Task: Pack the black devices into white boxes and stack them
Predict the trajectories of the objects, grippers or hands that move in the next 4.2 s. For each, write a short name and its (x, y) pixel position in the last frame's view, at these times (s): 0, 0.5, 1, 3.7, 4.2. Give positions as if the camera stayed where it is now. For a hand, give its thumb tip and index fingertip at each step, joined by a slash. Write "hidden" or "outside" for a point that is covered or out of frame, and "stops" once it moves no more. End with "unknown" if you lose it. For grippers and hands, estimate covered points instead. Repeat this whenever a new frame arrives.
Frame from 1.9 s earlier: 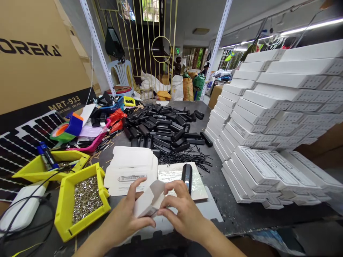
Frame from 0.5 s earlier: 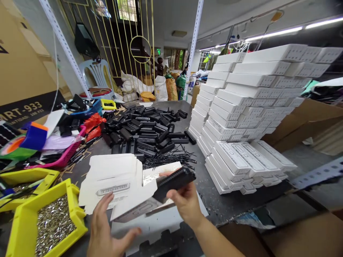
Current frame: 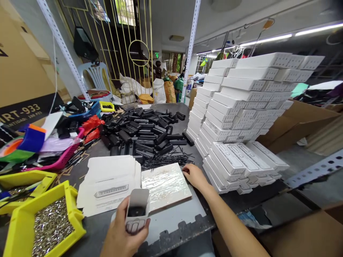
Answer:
white product box: (137, 212) (148, 206) (143, 208) hidden hidden
black oblong device: (137, 211) (150, 203) hidden hidden hidden
black oblong device: hidden hidden hidden (162, 150) (166, 182)
left hand: (147, 216)/(134, 197) (153, 215)/(144, 187) (153, 211)/(134, 181) (95, 207)/(95, 202) (147, 203)/(142, 198)
right hand: (185, 170)/(184, 170) (162, 208)/(150, 212) (141, 206)/(136, 198) (166, 150)/(166, 146) (168, 171)/(168, 174)

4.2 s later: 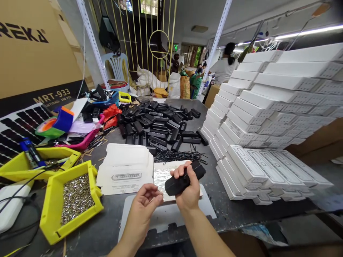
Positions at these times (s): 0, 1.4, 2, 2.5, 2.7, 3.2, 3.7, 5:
white product box: (125, 169) (142, 199) (153, 207) (137, 196) (138, 188) (147, 203) (150, 194) (235, 167)
black oblong device: (185, 178) (179, 173) (179, 173) (184, 180) (178, 183) (148, 205) (150, 193) hidden
left hand: (162, 194)/(157, 189) (144, 218)/(141, 182) (160, 215)/(151, 171) (127, 182)/(129, 173) (135, 183)/(139, 178) (158, 208)/(146, 187) (155, 201)/(149, 181) unknown
right hand: (187, 168)/(186, 170) (155, 208)/(158, 208) (159, 201)/(149, 191) (182, 183)/(177, 176) (178, 192)/(185, 173) (192, 153)/(188, 151) (198, 154)/(197, 150) (236, 181)/(244, 159)

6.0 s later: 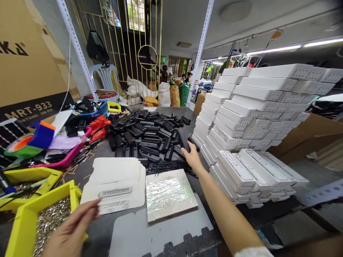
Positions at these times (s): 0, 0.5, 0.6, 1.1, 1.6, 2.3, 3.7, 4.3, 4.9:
white product box: (114, 186) (114, 186) (114, 186) (115, 185) (138, 223) (145, 223) (144, 216) (150, 216) (149, 226)
black oblong device: (183, 141) (175, 195) (174, 195) (177, 185) (176, 190) (176, 190) (146, 214) hidden hidden
left hand: (106, 208)/(108, 200) (158, 211)/(151, 207) (156, 212)/(150, 211) (112, 207)/(120, 189) (146, 246)/(143, 207) (156, 227)/(144, 184) (153, 226)/(141, 201) (154, 227)/(147, 202) (143, 215)/(132, 191)
right hand: (182, 149)/(184, 144) (180, 179)/(182, 179) (181, 180)/(182, 180) (174, 174)/(178, 166) (143, 227)/(147, 226) (154, 217)/(143, 206) (192, 168)/(190, 165) (157, 204)/(153, 189) outside/(159, 196)

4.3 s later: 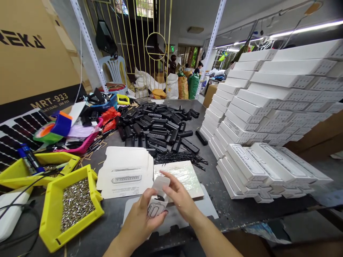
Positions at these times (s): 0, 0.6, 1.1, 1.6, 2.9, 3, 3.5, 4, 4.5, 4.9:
white product box: (157, 200) (156, 208) (259, 161) (259, 161) hidden hidden hidden hidden hidden hidden
white product box: (125, 172) (125, 172) (125, 172) (125, 172) (125, 171) (126, 172) (145, 202) (158, 206) (140, 220) (135, 190)
black oblong device: (190, 146) (190, 146) (190, 146) (190, 164) (182, 183) (185, 178) (183, 176) (183, 176) (182, 172) (179, 181)
left hand: (161, 210)/(155, 188) (151, 198)/(141, 177) unknown
right hand: (164, 190)/(160, 176) (158, 240)/(166, 182) (205, 146)/(205, 138) (191, 154)/(183, 155) (176, 181)/(178, 181) (178, 171)/(177, 167) (153, 200)/(150, 187) (166, 191)/(157, 180) (176, 193)/(162, 182) (178, 187)/(185, 172)

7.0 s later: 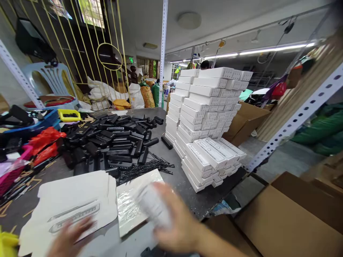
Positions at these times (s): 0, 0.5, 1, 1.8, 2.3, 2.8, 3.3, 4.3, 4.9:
white product box: (154, 205) (206, 152) hidden hidden hidden hidden hidden hidden hidden
white product box: (72, 211) (72, 211) (72, 211) (72, 211) (72, 209) (85, 254) (99, 248) (99, 228) (101, 231)
black oblong device: (167, 143) (167, 143) (162, 144) (140, 203) (150, 192) (142, 197) (142, 197) (130, 200) (105, 225)
right hand: (157, 231)/(156, 184) (190, 144)/(193, 134) (157, 146)/(160, 142) (149, 182)/(150, 186) (147, 176)/(152, 169) (97, 248)/(96, 234) (110, 239)/(99, 222) (116, 218)/(122, 189) (152, 161)/(153, 156)

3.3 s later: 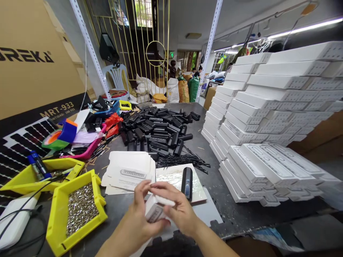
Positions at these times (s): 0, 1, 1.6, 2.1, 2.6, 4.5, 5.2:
white product box: (156, 208) (150, 194) (151, 196) (154, 198) (151, 196) (251, 160) (251, 160)
black oblong device: (186, 183) (177, 181) (152, 194) (157, 196) (153, 193) hidden hidden
black oblong device: hidden hidden hidden hidden hidden (194, 167) (184, 181)
left hand: (162, 218)/(152, 183) (157, 203)/(144, 187) (158, 205)/(149, 187) (160, 212)/(147, 182) (157, 208)/(143, 181) unknown
right hand: (163, 205)/(153, 189) (165, 192)/(170, 170) (191, 153)/(192, 149) (165, 185)/(164, 174) (161, 194)/(161, 196) (191, 157)/(190, 153) (191, 169)/(189, 168)

